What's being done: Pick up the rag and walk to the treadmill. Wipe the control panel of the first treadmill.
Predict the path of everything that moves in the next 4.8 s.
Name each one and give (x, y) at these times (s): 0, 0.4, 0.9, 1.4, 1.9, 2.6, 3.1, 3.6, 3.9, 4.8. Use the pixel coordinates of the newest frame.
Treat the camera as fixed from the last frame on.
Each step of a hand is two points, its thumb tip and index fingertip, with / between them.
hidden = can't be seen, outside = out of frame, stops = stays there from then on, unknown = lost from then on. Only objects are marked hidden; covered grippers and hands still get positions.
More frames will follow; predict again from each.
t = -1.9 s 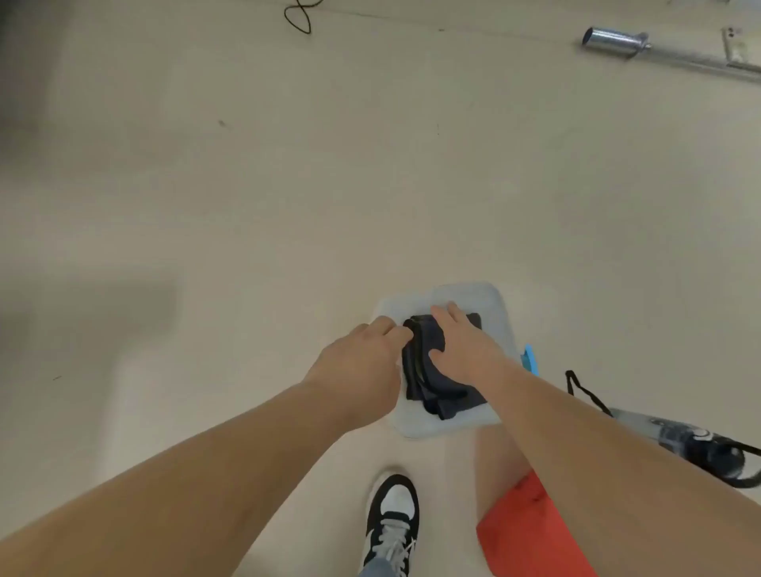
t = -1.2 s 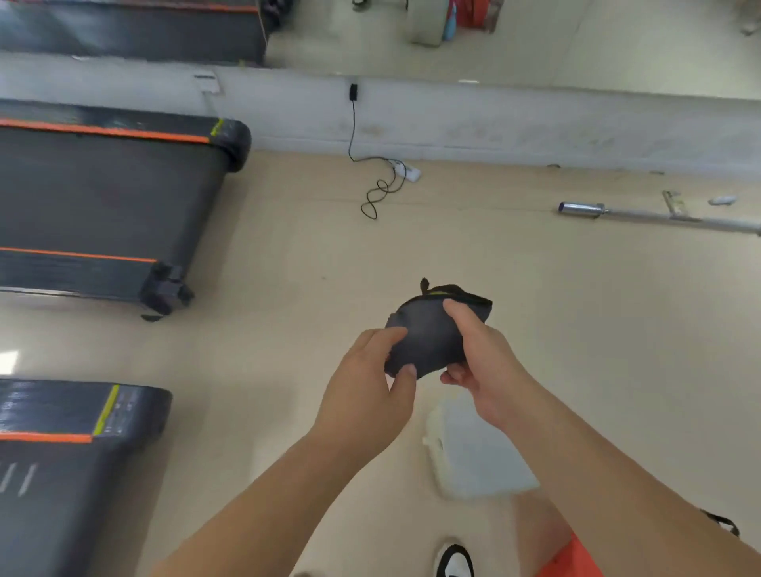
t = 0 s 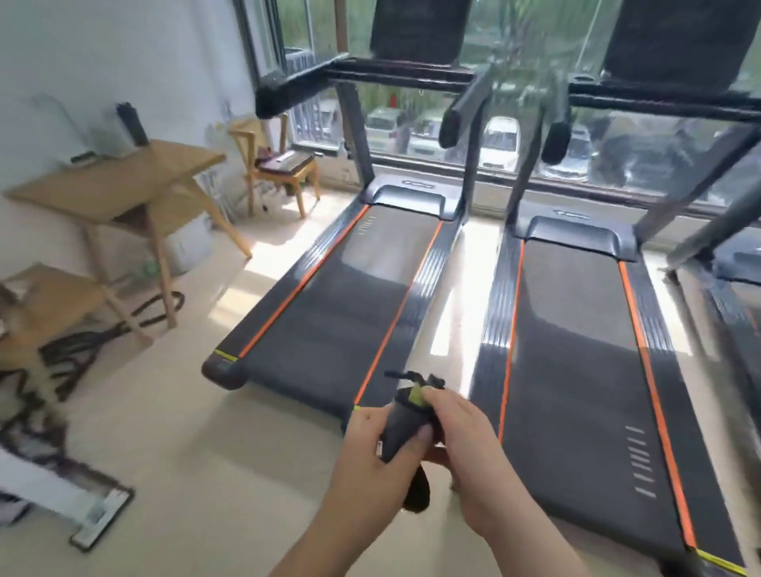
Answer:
dark gray rag with yellow-green trim: (407, 431) (323, 272) (328, 176) (325, 112) (352, 15) outside outside outside outside outside
left hand: (426, 431)/(425, 427) (320, 254)/(329, 263) (312, 188)/(311, 180) (312, 113)/(315, 108) (342, 24)/(349, 10) outside outside outside outside (392, 4)/outside
right hand: (417, 401)/(401, 412) (332, 242)/(327, 253) (339, 144)/(338, 145) (332, 90)/(333, 94) outside outside outside outside stops

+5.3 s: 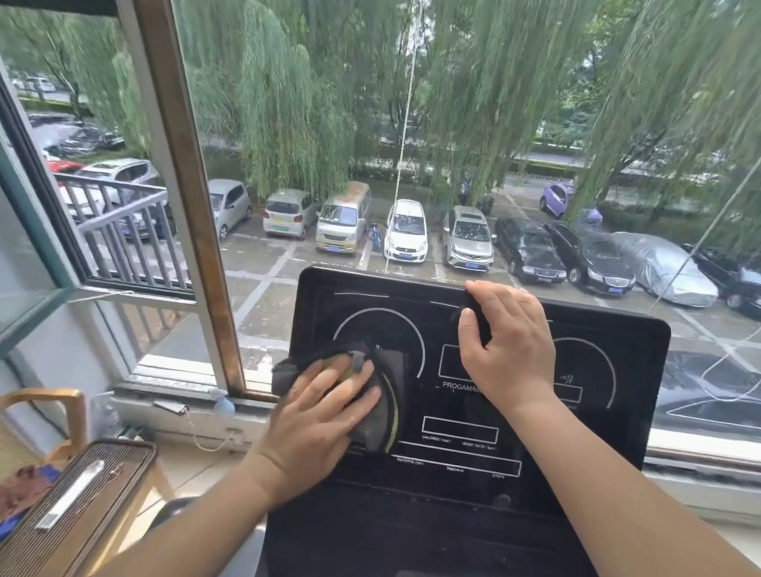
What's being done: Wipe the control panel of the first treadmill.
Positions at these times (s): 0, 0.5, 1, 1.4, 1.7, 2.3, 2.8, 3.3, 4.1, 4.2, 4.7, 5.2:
dark gray rag with yellow-green trim: (351, 390) (357, 388) (385, 372) (397, 370) (375, 310) (428, 344) (436, 350) (451, 368) (450, 326) (486, 367) (506, 394) (515, 363)
left hand: (341, 418)/(371, 385) (354, 412)/(383, 381) (381, 393)/(408, 365) (399, 399)/(423, 364) (378, 341)/(395, 301) (442, 377)/(442, 329) (448, 386)/(444, 338) (458, 400)/(462, 355) (463, 361)/(461, 313) (485, 398)/(499, 354) (502, 414)/(531, 390) (506, 384)/(534, 360)
right hand: (470, 312)/(471, 284) (473, 313)/(474, 285) (474, 313)/(472, 285) (480, 317)/(470, 287) (528, 314)/(531, 293) (569, 329)/(559, 297) (561, 332)/(555, 296) (559, 335)/(558, 296) (563, 329)/(557, 297) (565, 328)/(557, 297) (582, 321)/(558, 294) (643, 332)/(625, 308)

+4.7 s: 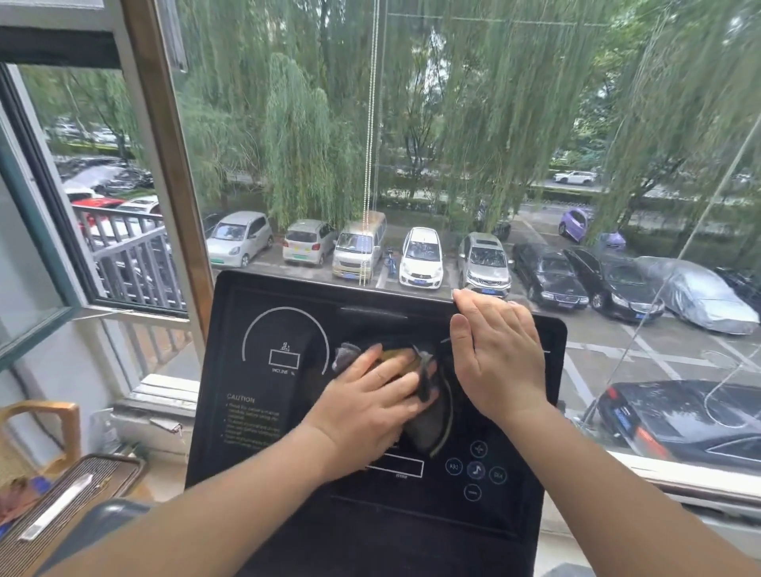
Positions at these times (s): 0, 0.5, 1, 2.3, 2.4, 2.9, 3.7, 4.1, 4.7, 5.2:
dark gray rag with yellow-green trim: (404, 390) (413, 360) (423, 341) (506, 427) (498, 378) (505, 375) (446, 424) (418, 357) (348, 352) (297, 331)
left hand: (399, 410)/(428, 387) (402, 380)/(433, 358) (417, 364)/(439, 334) (491, 440)/(526, 428) (492, 394)/(525, 372) (498, 387)/(529, 374) (443, 441)/(468, 419) (411, 385)/(429, 352) (346, 382)/(357, 340) (298, 363)/(304, 322)
right hand: (460, 315)/(455, 293) (530, 328)/(520, 306) (528, 342)/(517, 306) (557, 311)/(522, 307) (556, 312)/(519, 308) (554, 312)/(521, 307) (532, 334)/(519, 310) (522, 336)/(519, 311) (427, 338)/(440, 298) (400, 338)/(437, 296)

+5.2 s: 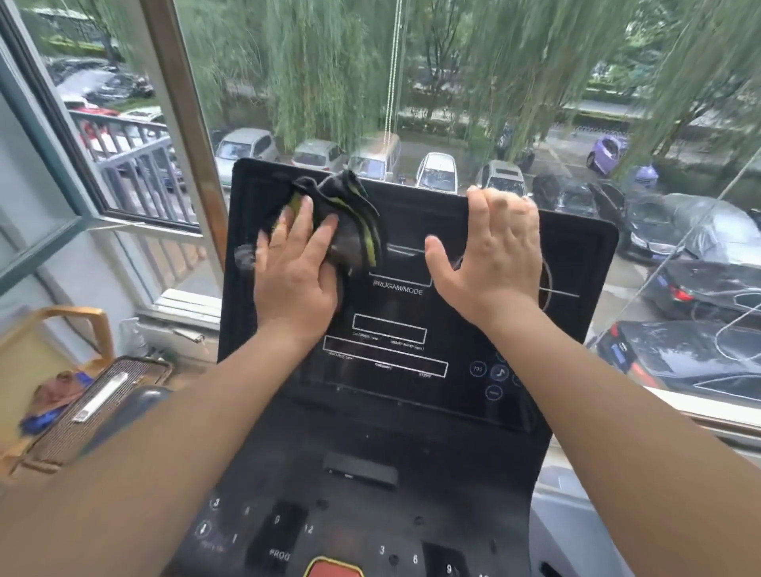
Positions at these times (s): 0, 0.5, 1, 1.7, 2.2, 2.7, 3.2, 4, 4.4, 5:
dark gray rag with yellow-green trim: (323, 228) (337, 302) (321, 331) (261, 265) (260, 313) (337, 416) (371, 436) (413, 429) (430, 436) (522, 464)
left hand: (325, 262)/(330, 219) (313, 307)/(346, 292) (294, 337)/(327, 327) (252, 275)/(274, 252) (249, 331)/(270, 303) (323, 416)/(351, 401) (357, 434)/(381, 423) (403, 425)/(409, 401) (413, 432)/(423, 413) (524, 467)/(513, 466)
right hand: (435, 238)/(478, 194) (434, 242)/(476, 188) (415, 232)/(450, 181) (313, 198)/(342, 166) (327, 243)/(358, 194) (381, 413)/(372, 405) (483, 447)/(511, 429) (542, 455)/(534, 430) (547, 450)/(535, 436) (534, 459)/(527, 463)

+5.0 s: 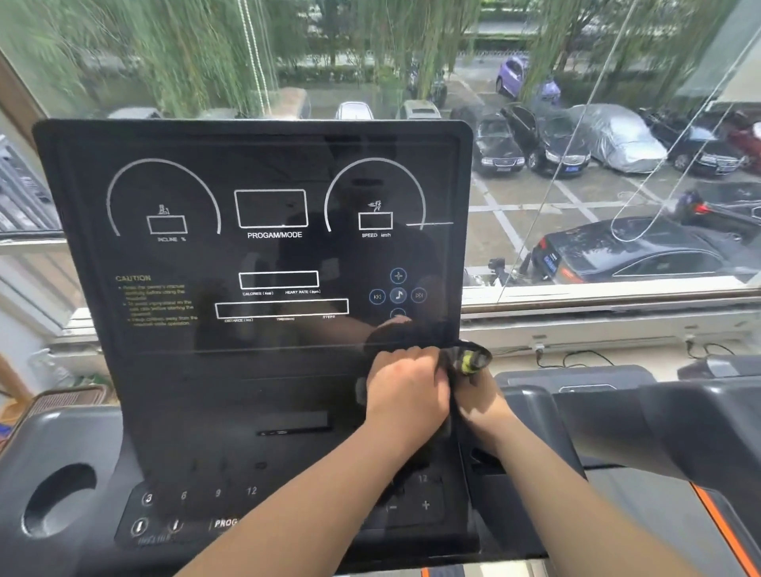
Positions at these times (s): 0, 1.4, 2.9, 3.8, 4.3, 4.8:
dark gray rag with yellow-green trim: (434, 371) (426, 378) (382, 440) (202, 424) (149, 464) (121, 477)
left hand: (434, 373)/(429, 376) (419, 370)/(415, 363) (417, 469)/(420, 419) (192, 430)/(203, 413) (147, 431)/(172, 412) (78, 505)/(98, 486)
right hand: (452, 365)/(445, 370) (456, 367)/(453, 344) (455, 352)/(449, 350) (337, 421)/(319, 412) (217, 498)/(198, 486) (48, 541)/(87, 448)

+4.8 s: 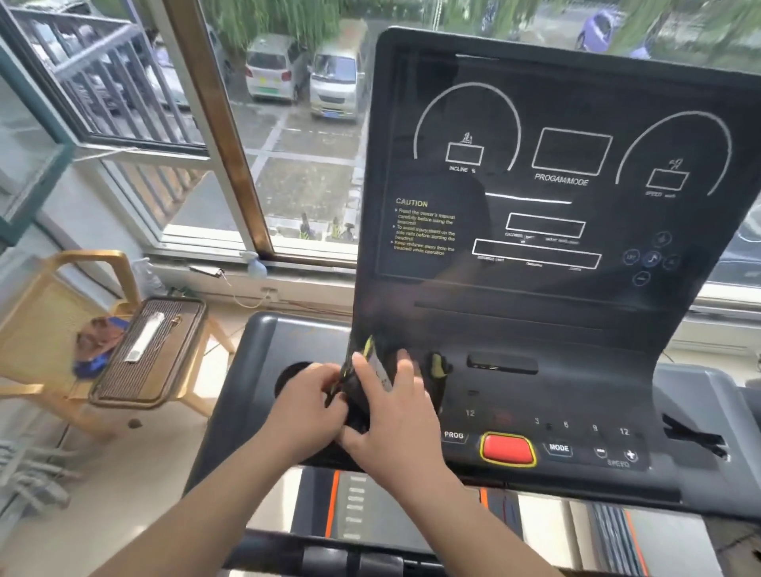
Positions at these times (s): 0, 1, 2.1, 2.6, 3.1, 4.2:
dark gray rag with yellow-green trim: (380, 381) (437, 395) (444, 395) (425, 401) (587, 419) (648, 415)
left hand: (341, 397)/(354, 385) (324, 396)/(336, 385) (323, 398)/(337, 390) (338, 386)/(348, 364) (488, 409)/(501, 406) (606, 431)/(607, 423)
right hand: (338, 421)/(356, 351) (406, 401)/(429, 373) (413, 403)/(434, 378) (402, 417)/(414, 388) (564, 414)/(584, 391) (625, 414)/(635, 382)

